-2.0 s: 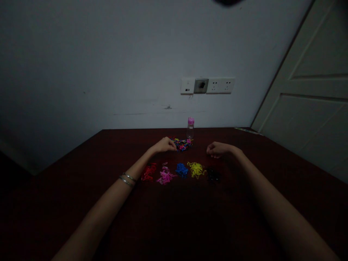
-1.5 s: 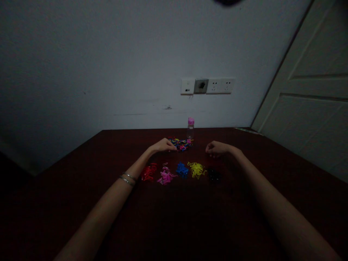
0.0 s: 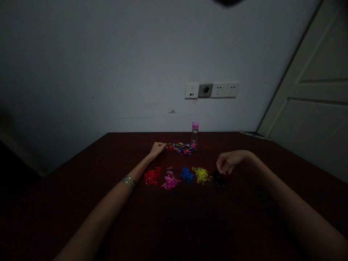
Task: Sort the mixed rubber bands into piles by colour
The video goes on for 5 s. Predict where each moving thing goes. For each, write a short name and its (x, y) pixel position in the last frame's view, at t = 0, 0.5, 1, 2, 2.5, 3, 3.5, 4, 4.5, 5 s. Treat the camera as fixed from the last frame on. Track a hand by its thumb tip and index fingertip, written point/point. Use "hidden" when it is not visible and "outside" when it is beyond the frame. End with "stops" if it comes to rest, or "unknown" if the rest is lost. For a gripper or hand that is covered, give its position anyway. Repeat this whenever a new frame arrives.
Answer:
red rubber band: hidden (170, 148) (172, 151) (161, 161) hidden hidden hidden hidden hidden hidden
left hand: (166, 143)/(167, 149) (170, 150)/(170, 151) (173, 152)/(172, 153) (161, 159)/(161, 160) (155, 152)/(154, 155) unknown
right hand: (223, 174)/(222, 174) (212, 158)/(211, 160) (211, 154)/(209, 156) (210, 155)/(209, 156) (211, 155)/(209, 156) (210, 154)/(208, 155) (200, 150)/(197, 148) (200, 148)/(200, 148) (201, 148)/(200, 148) (202, 145)/(201, 145)

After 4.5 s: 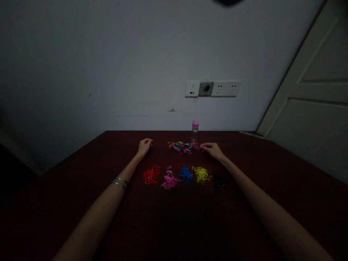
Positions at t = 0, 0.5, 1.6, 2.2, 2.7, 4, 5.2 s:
black rubber band: hidden hidden (192, 146) (220, 173) hidden hidden hidden
blue rubber band: hidden hidden (185, 150) (187, 153) (186, 163) hidden hidden
left hand: (152, 141)/(153, 141) (154, 140)/(154, 140) (185, 151)/(185, 153) (186, 152)/(186, 155) (186, 161)/(186, 162) (164, 148)/(164, 151) (163, 149)/(164, 152)
right hand: (200, 147)/(200, 147) (202, 144)/(200, 144) (194, 149)/(192, 151) (224, 171)/(221, 173) (224, 168)/(216, 167) unknown

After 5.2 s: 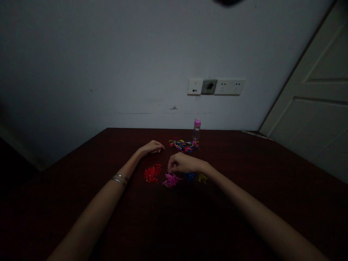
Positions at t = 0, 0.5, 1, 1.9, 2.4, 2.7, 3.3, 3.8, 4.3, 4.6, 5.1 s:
red rubber band: hidden hidden (168, 146) (166, 152) (149, 164) hidden hidden hidden hidden hidden hidden
red rubber band: hidden hidden hidden hidden hidden hidden (197, 147) (157, 165) hidden hidden hidden
left hand: (164, 147)/(165, 150) (164, 147)/(165, 150) (167, 148)/(167, 146) (164, 152)/(165, 152) (148, 162)/(150, 162) (149, 153)/(149, 153) (145, 139)/(145, 143) (146, 140)/(146, 144) (146, 139)/(146, 145) (146, 139)/(147, 145) (157, 142)/(156, 143)
right hand: (171, 172)/(169, 172) (188, 152)/(187, 153) (207, 147)/(207, 148) (208, 148)/(207, 148) (203, 149)/(203, 149) (200, 152)/(198, 149) (199, 150)/(196, 150) (162, 163)/(158, 163) (179, 154)/(178, 155) (210, 142)/(210, 145) (212, 145)/(212, 147)

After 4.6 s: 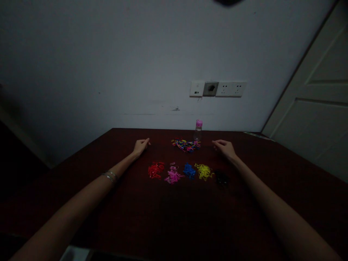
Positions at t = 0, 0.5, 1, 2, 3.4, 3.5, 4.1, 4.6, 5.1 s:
yellow rubber band: hidden hidden (173, 141) (204, 162) hidden hidden hidden hidden hidden
pink rubber band: hidden hidden hidden hidden hidden hidden (196, 145) (173, 168) hidden
left hand: (149, 138)/(150, 145) (160, 142)/(159, 143) (173, 142)/(171, 142) (200, 159)/(201, 160) (166, 137)/(166, 140) (166, 137)/(166, 140) (167, 137)/(167, 141) (168, 138)/(168, 141) (172, 145)/(172, 144)
right hand: (212, 142)/(212, 145) (214, 145)/(214, 147) (214, 145)/(214, 148) (214, 145)/(214, 148) (199, 146)/(198, 144) (200, 145)/(200, 145) (196, 147)/(196, 148) (179, 170)/(173, 169) (198, 147)/(196, 147)

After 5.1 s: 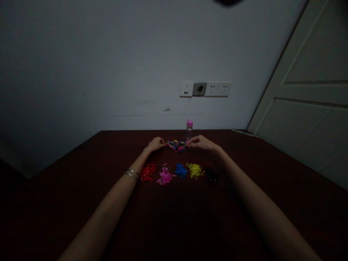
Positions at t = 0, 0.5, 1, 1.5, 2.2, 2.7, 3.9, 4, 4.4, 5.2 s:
pink rubber band: (166, 145) (164, 153) (166, 164) (166, 164) (166, 164) (166, 164) hidden hidden hidden hidden
blue rubber band: hidden hidden hidden (184, 150) (186, 148) (181, 158) hidden hidden hidden hidden
left hand: (164, 146)/(164, 145) (161, 152)/(162, 152) (165, 152)/(165, 153) (161, 146)/(162, 148) (160, 146)/(161, 148) (161, 146)/(162, 148) (172, 149)/(173, 149) (172, 149)/(172, 149) (171, 149)/(172, 150) (157, 144)/(155, 146)
right hand: (190, 147)/(187, 147) (199, 148)/(196, 148) (187, 150)/(186, 148) (185, 151)/(183, 148) (188, 149)/(185, 147) (186, 158)/(181, 156) (200, 145)/(198, 145) (200, 145)/(198, 145) (200, 146)/(199, 146) (194, 147)/(192, 142)

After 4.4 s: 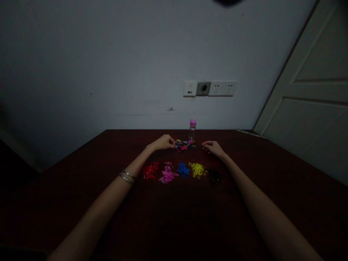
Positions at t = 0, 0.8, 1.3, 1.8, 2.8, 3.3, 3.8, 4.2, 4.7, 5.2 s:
pink rubber band: hidden hidden hidden hidden hidden (171, 147) (172, 148) (172, 155) hidden hidden
left hand: (173, 148)/(174, 149) (159, 143)/(157, 145) (158, 141)/(157, 145) (158, 142)/(157, 146) (158, 144)/(158, 147) (169, 147)/(170, 147) (171, 149)/(171, 149) (169, 155)/(171, 156) (161, 147)/(162, 149) (151, 138)/(154, 141)
right hand: (203, 146)/(202, 146) (197, 147)/(195, 141) (195, 147)/(194, 141) (200, 149)/(195, 146) (201, 150)/(204, 153) (202, 152)/(203, 154) (204, 153)/(203, 154) (205, 153)/(203, 153) (205, 153)/(203, 154) (201, 151)/(200, 151)

